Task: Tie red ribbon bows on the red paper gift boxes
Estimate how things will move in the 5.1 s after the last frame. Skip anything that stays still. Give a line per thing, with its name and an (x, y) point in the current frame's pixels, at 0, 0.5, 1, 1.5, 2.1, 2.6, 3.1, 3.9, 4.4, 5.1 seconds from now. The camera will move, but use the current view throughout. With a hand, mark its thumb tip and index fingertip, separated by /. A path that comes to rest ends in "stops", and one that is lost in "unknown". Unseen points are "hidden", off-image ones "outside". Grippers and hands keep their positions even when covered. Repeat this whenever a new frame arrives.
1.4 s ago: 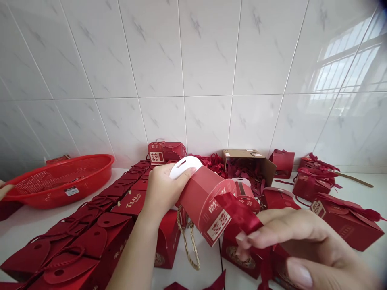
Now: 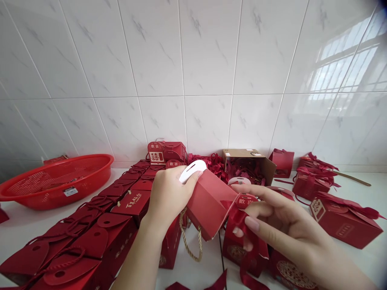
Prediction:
red gift box with gold rope handle: (209, 201) (208, 202) (205, 198) (207, 200) (208, 206) (210, 211) (206, 208) (198, 196) (219, 215) (238, 250)
red satin ribbon: (247, 230) (237, 216) (239, 214) (240, 219) (232, 225) (235, 229) (235, 229) (267, 223) (293, 218) (270, 244)
left hand: (199, 172)/(188, 186) (197, 172)/(188, 186) (194, 170)/(186, 184) (197, 171)/(186, 186) (201, 175)/(192, 190) (203, 179)/(195, 192) (198, 177)/(193, 187) (187, 169)/(180, 179) (210, 180)/(197, 193) (225, 199)/(216, 216)
right hand: (248, 215)/(234, 188) (242, 216)/(232, 196) (237, 207)/(238, 199) (235, 204)/(231, 184) (229, 215)/(219, 195) (233, 227)/(232, 230) (234, 225)/(228, 226) unknown

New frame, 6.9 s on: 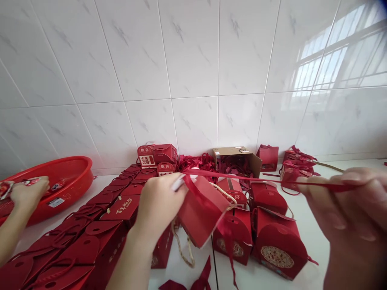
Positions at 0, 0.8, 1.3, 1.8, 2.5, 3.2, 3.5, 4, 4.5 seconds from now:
red gift box with gold rope handle: (201, 209) (199, 184) stops
red satin ribbon: hidden (215, 178) (219, 190) (170, 185) (148, 175) (164, 164) (171, 146) (175, 139) (181, 136)
left hand: (186, 181)/(178, 197) (189, 173)/(185, 170) (221, 192)/(224, 184) (155, 156)/(164, 158) (100, 157)/(123, 153) (116, 148)/(127, 141) (148, 104)/(160, 108) (175, 101)/(178, 109) (190, 95)/(199, 102)

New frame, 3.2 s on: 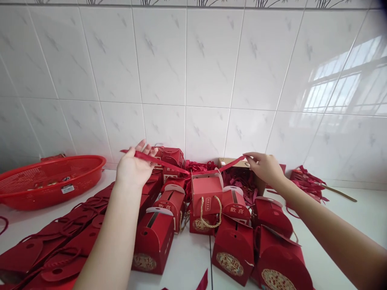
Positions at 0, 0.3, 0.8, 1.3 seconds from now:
red satin ribbon: (175, 168) (185, 152) (188, 145) (196, 144)
left hand: (135, 147)/(146, 142) (169, 111)/(180, 116) (194, 111)/(195, 118) (210, 108)/(216, 114)
right hand: (248, 159)/(242, 158) (237, 140)/(231, 136) (229, 129)/(237, 114) (205, 129)/(203, 129)

